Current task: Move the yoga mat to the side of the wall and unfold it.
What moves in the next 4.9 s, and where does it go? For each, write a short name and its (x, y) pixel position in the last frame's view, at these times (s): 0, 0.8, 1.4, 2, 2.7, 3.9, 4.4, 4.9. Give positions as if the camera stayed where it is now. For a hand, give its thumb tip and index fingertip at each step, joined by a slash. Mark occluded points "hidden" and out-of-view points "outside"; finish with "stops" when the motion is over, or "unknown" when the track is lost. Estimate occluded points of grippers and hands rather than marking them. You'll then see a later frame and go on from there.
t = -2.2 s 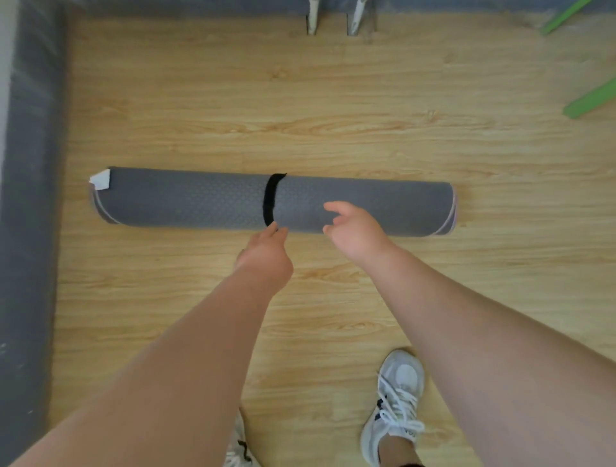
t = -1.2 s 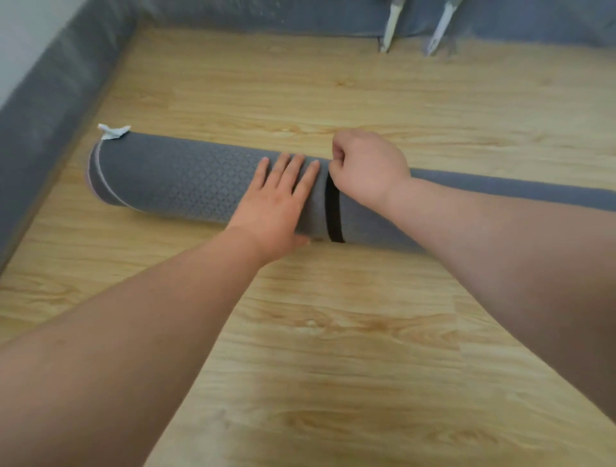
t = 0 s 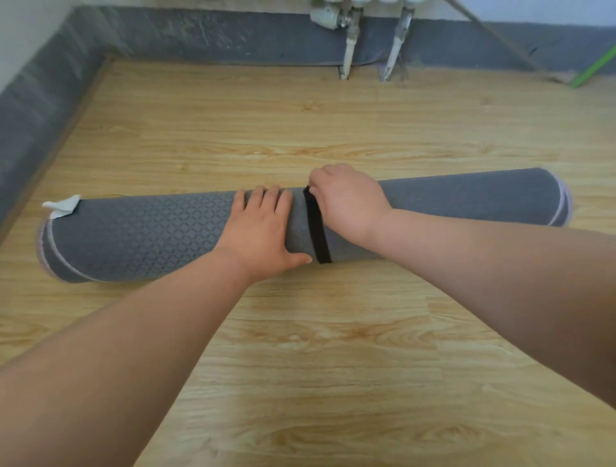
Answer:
pink and gray yoga mat: (306, 226) (316, 254) (325, 283) (331, 295) (330, 260) (310, 235) stops
black strap: (316, 224) (327, 181) (356, 224) (361, 233) (348, 123) (327, 162) (313, 183) (261, 215)
left hand: (311, 256)/(286, 192) (312, 241)/(285, 231) (324, 316)/(307, 242) (317, 320)/(310, 254) (310, 279)/(310, 212) (302, 159)/(303, 164) (280, 187)/(275, 194) (122, 233)/(142, 240)
right hand: (314, 186)/(314, 189) (333, 168)/(321, 185) (327, 234)/(352, 227) (347, 238)/(360, 233) (366, 121)/(364, 134) (347, 169)/(340, 162) (337, 170)/(343, 170) (307, 146)/(315, 152)

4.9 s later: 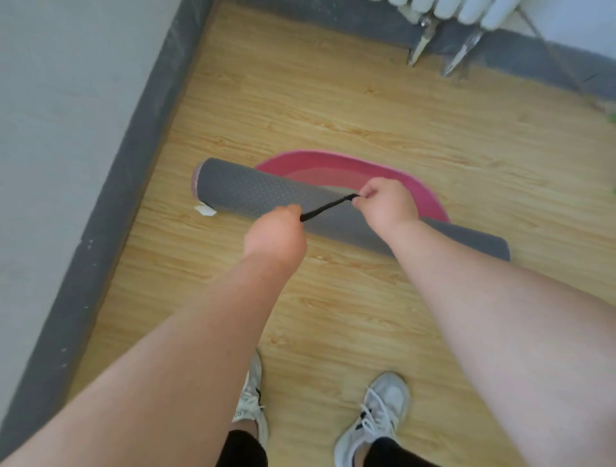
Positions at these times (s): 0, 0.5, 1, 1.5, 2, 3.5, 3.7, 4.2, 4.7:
black strap: (327, 206) (336, 268) hidden hidden hidden hidden hidden hidden hidden
left hand: (292, 220)/(294, 221) (206, 420)/(232, 388) unknown
right hand: (356, 195)/(358, 200) (513, 307)/(521, 316) unknown

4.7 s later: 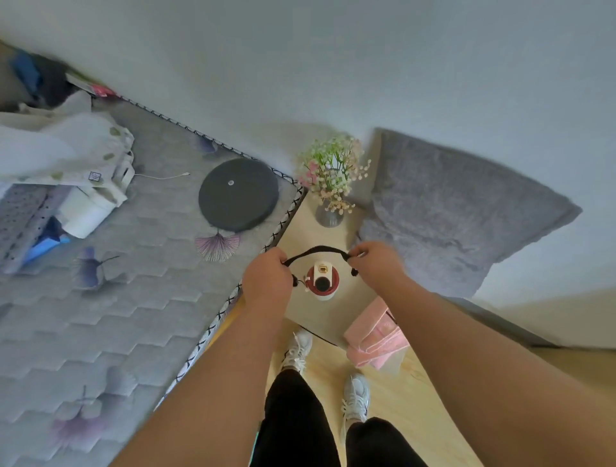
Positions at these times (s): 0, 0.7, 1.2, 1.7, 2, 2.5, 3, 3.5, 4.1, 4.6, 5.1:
black strap: (318, 249) (319, 231) (314, 250) (310, 252) (310, 252) hidden hidden hidden hidden hidden hidden
left hand: (276, 267)/(284, 258) (284, 241)/(296, 235) (299, 242)/(314, 237) (422, 298)/(411, 299) outside outside unknown
right hand: (350, 257)/(345, 256) (346, 242)/(339, 239) (362, 252)/(360, 254) (475, 368)/(476, 360) outside outside unknown

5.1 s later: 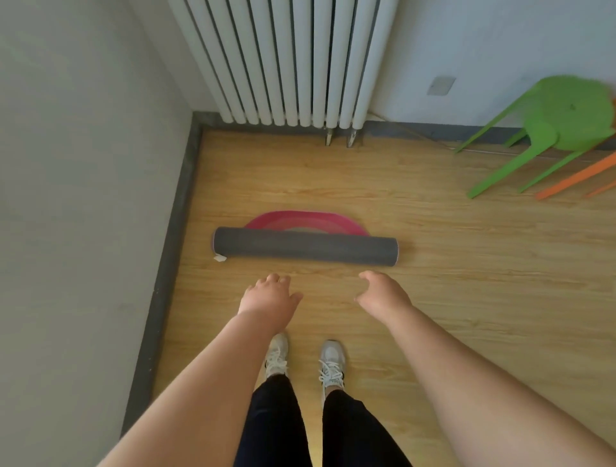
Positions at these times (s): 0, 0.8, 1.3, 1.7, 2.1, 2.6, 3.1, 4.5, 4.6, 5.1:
pink and gray yoga mat: (305, 244) (305, 244) (305, 245) (305, 259) (302, 265) (301, 281) (300, 294) (293, 347) (294, 356) (292, 387)
left hand: (300, 289)/(288, 273) (294, 248)/(292, 238) (300, 247)/(299, 235) (293, 273)/(297, 266) (289, 283)/(293, 269) (285, 321)/(289, 311) (282, 335)/(287, 320) (278, 407)/(281, 389) (275, 419)/(281, 398) (271, 455)/(280, 431)
right hand: (365, 295)/(360, 270) (319, 255)/(323, 241) (317, 255)/(315, 240) (323, 267)/(324, 253) (321, 291)/(323, 275) (322, 307)/(323, 293) (321, 336)/(324, 319) (315, 413)/(317, 386) (312, 422)/(315, 394) (313, 451)/(315, 433)

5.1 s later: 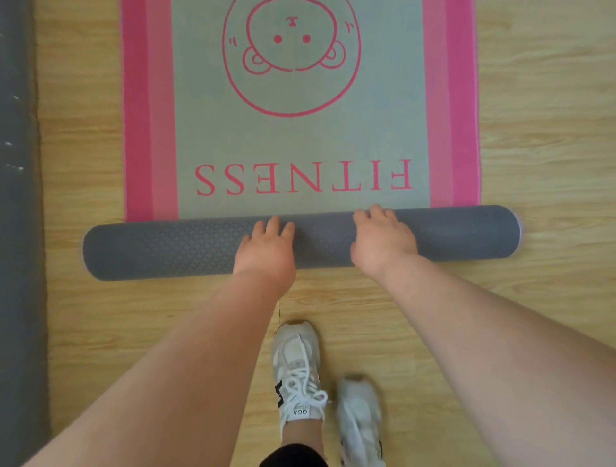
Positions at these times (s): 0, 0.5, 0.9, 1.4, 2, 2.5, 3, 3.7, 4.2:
pink and gray yoga mat: (302, 149) (303, 203) (310, 255) (313, 310) (313, 363) (320, 417) outside outside (301, 206)
left hand: (275, 253)/(287, 217) (281, 334)/(290, 302) (289, 366)/(291, 323) (291, 428)/(298, 397) outside/(294, 427) outside outside outside outside
right hand: (360, 239)/(358, 214) (364, 311)/(364, 276) (364, 365)/(359, 315) (370, 416)/(364, 384) outside/(384, 432) outside outside outside outside

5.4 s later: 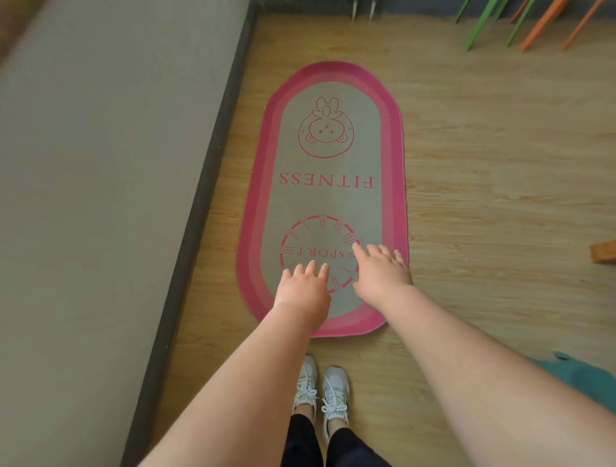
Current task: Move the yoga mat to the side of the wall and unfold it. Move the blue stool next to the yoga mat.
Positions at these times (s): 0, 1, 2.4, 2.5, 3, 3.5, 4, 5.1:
small teal-blue plastic stool: (582, 380) (582, 380) (582, 380) (582, 380) (582, 380) (568, 399) (553, 359) (460, 253)
left hand: (328, 290)/(324, 256) (448, 356)/(456, 325) outside outside (609, 391)/(605, 375) (584, 373)/(577, 371) (551, 335)/(553, 334) (447, 248)/(442, 241)
right hand: (360, 278)/(358, 237) (493, 378)/(501, 341) outside outside outside (610, 433)/outside (605, 385)/(614, 380) (503, 252)/(503, 239)

